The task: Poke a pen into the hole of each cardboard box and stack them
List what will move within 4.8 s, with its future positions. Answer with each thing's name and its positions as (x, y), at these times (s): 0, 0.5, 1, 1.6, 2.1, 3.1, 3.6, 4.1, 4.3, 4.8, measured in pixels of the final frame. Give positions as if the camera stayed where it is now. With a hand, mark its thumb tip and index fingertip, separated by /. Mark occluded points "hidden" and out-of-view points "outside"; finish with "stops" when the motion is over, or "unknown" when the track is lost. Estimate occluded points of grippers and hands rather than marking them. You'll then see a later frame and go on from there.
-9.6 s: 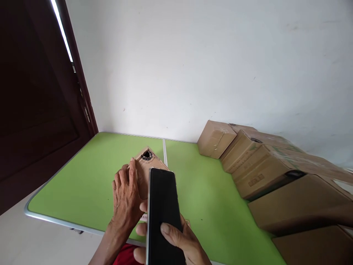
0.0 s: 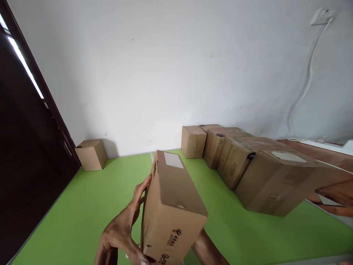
flat printed cardboard box with white label: (171, 208) (153, 178) (164, 190) (144, 174) (163, 185) (158, 193) (147, 193) (133, 189) (117, 185) (129, 187)
black and clear pen: (168, 199) (168, 199) (168, 199) (168, 199) (168, 199) (168, 199) (168, 199) (168, 199) (168, 199) (161, 187)
left hand: outside/(151, 180) (110, 187)/(144, 182) (120, 179)/(125, 157) (109, 172)/(110, 174) (116, 179)/(127, 177) (151, 179)/(143, 176) (140, 179)/(132, 181) (125, 190)/(120, 186) (111, 188)/(106, 185) (120, 190)/(116, 185)

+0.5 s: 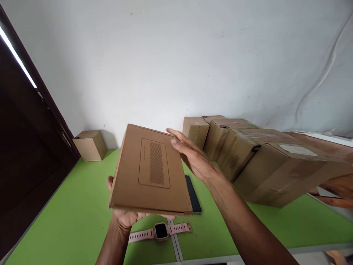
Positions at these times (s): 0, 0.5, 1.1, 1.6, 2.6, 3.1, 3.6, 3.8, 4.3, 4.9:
flat printed cardboard box with white label: (152, 171) (163, 182) (143, 167) (162, 177) (157, 185) (146, 185) (132, 181) (115, 176) (128, 179) (155, 189)
black and clear pen: (167, 190) (167, 190) (167, 190) (167, 190) (167, 190) (167, 190) (167, 190) (167, 190) (160, 178) (185, 197)
left hand: (107, 179)/(142, 174) (116, 173)/(122, 149) (106, 164)/(108, 166) (113, 171)/(125, 169) (149, 172)/(141, 168) (138, 172)/(131, 173) (123, 182)/(118, 178) (108, 180)/(104, 177) (117, 182)/(114, 177) (145, 189)/(140, 179)
right hand: (169, 139)/(165, 129) (169, 159)/(168, 167) (176, 166)/(164, 159) (176, 159)/(171, 148) (154, 165)/(164, 149) (143, 173)/(157, 155) (151, 157)/(159, 144) (166, 176)/(160, 174) (157, 175)/(160, 174) (152, 177)/(146, 172)

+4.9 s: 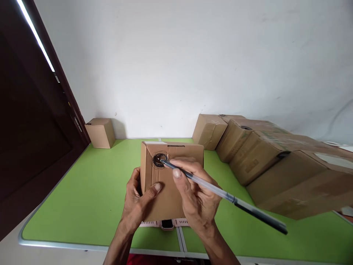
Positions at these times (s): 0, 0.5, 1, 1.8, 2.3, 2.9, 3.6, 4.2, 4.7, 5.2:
flat printed cardboard box with white label: (170, 181) (175, 182) (173, 183) (167, 181) (150, 167) (156, 169) (157, 168) (151, 168) (146, 168) (143, 163)
smartphone: (196, 193) (196, 193) (196, 193) (196, 193) (196, 193) (194, 187) (183, 186) (165, 184) (171, 188) (201, 179)
black and clear pen: hidden hidden (229, 189) (254, 193) (181, 186) (178, 183) (175, 179) stops
left hand: (161, 180)/(153, 170) (167, 182)/(157, 170) (164, 182)/(156, 170) (156, 181)/(147, 172) (140, 169)/(132, 164) (146, 170)/(137, 165) (147, 171)/(141, 164) unknown
right hand: (172, 169)/(167, 163) (175, 168)/(169, 163) (178, 170)/(172, 172) (198, 159)/(195, 151) (170, 177)/(174, 178) (185, 192)/(201, 188) unknown

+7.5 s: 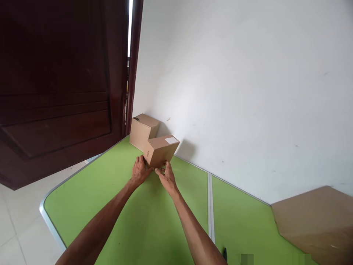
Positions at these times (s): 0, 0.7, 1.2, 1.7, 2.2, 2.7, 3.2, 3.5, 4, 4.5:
flat printed cardboard box with white label: (162, 150) (154, 140) stops
long taped cardboard box: outside outside outside outside outside (248, 262) (172, 179) (212, 204) (237, 237) (239, 254)
right hand: (156, 168)/(164, 159) (163, 182)/(163, 173) unknown

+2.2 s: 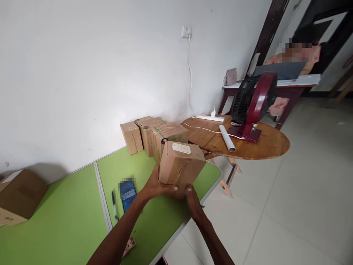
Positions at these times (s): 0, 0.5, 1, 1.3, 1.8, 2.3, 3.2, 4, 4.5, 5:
long taped cardboard box: (181, 168) (137, 181) (74, 201) (108, 179) (129, 178) (133, 183) (116, 180) (99, 200) (113, 235) (118, 231)

